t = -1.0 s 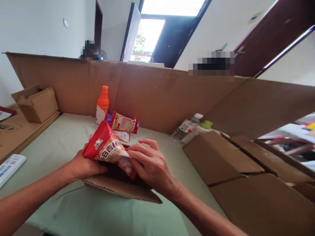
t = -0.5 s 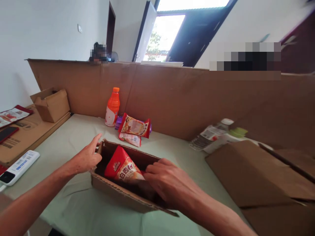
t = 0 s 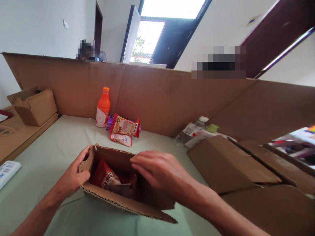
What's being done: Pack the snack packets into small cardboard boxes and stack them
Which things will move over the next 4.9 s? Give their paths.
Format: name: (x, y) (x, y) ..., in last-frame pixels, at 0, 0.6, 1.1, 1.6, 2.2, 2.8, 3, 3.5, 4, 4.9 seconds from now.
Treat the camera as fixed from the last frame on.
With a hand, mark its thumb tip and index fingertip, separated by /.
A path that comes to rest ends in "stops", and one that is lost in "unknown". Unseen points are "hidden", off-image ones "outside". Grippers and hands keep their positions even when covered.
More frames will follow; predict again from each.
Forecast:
pink snack packet: (121, 139) (122, 139) (121, 137) (130, 175) (122, 190) (122, 190) hidden hidden hidden hidden
small cardboard box: (128, 184) (127, 180) (128, 185) (129, 191) (121, 187) (124, 187) (126, 185) (125, 187) (130, 189) (199, 152)
left hand: (91, 170)/(93, 147) (87, 172)/(83, 159) unknown
right hand: (135, 163)/(134, 168) (122, 131)/(121, 133) (125, 134)/(124, 137) (136, 157)/(137, 165) (128, 170)/(126, 173) (152, 213)/(142, 195) (151, 187)/(158, 161) (145, 219)/(135, 189) (160, 235)/(142, 196) (206, 155)/(216, 148)

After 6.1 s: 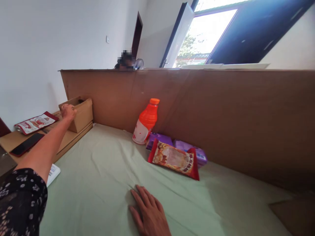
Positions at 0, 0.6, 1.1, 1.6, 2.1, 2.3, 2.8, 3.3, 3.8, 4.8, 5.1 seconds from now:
red-edged yellow snack packet: (173, 159) (173, 159) (173, 159) (173, 159) (173, 159) (173, 159) (173, 159) (173, 159) (180, 164) (159, 226) (167, 227)
small cardboard box with notched flaps: (79, 114) (159, 211) outside outside hidden hidden outside outside outside outside outside
left hand: (78, 106)/(75, 102) (116, 188)/(116, 190) unknown
right hand: (133, 206)/(129, 192) (187, 199)/(170, 187) outside/(224, 230) unknown

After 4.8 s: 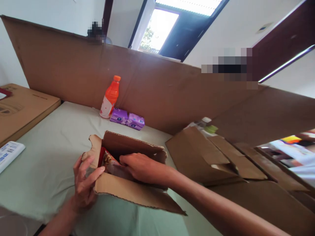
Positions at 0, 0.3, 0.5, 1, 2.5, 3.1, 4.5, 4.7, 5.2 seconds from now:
small cardboard box with notched flaps: (130, 172) (130, 170) (130, 169) (137, 166) (129, 167) (135, 168) (253, 213) stops
left hand: (97, 183)/(103, 168) (97, 183)/(103, 168) (99, 179)/(104, 167) (101, 176)/(106, 170) (102, 159)/(111, 152) (106, 156)/(114, 150) (128, 199)/(136, 193) (110, 193)/(116, 187) (105, 191)/(110, 187)
right hand: (126, 165)/(126, 171) (139, 165)/(135, 165) (153, 161)/(144, 155) (171, 152)/(159, 148) (146, 188)/(140, 157) (149, 191)/(144, 156) (158, 211)/(153, 199) (147, 212)/(142, 199) (148, 213)/(143, 200)

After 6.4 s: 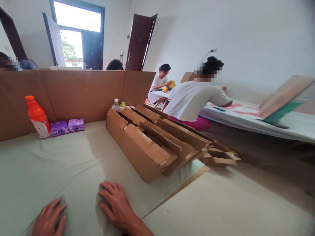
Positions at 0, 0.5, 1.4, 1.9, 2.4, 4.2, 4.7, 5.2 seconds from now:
left hand: (63, 214)/(65, 206) (104, 174)/(109, 172) (108, 161)/(112, 161) (108, 163)/(112, 162) (108, 163)/(112, 162) (54, 154)/(54, 152) (58, 156)/(59, 153) (58, 157)/(59, 153)
right hand: (103, 205)/(98, 196) (142, 187)/(130, 182) (129, 123)/(130, 120) (120, 124)/(121, 122) (117, 122)/(118, 120) (122, 117)/(121, 120) (116, 121)/(117, 123) unknown

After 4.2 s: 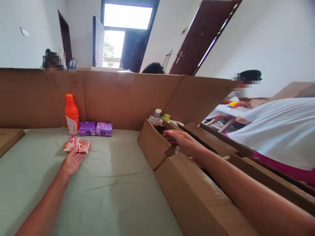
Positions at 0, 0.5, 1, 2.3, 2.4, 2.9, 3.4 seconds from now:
right hand: (166, 132)/(162, 135) (153, 133)/(154, 135) unknown

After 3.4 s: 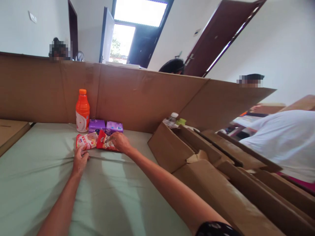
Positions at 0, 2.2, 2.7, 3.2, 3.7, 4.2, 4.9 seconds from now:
red and white snack packet: (107, 142) (113, 136) stops
red-edged yellow snack packet: hidden hidden (269, 199) (167, 185) (108, 120) (110, 114) (110, 114)
small cardboard box with notched flaps: (217, 197) (216, 193) (214, 204) (202, 193) stops
left hand: (88, 154)/(86, 146) (246, 235)/(305, 230) (231, 228)/(281, 226) (108, 176)/(112, 167) (101, 174)/(107, 170) (101, 169)/(105, 167) (104, 166)/(104, 163)

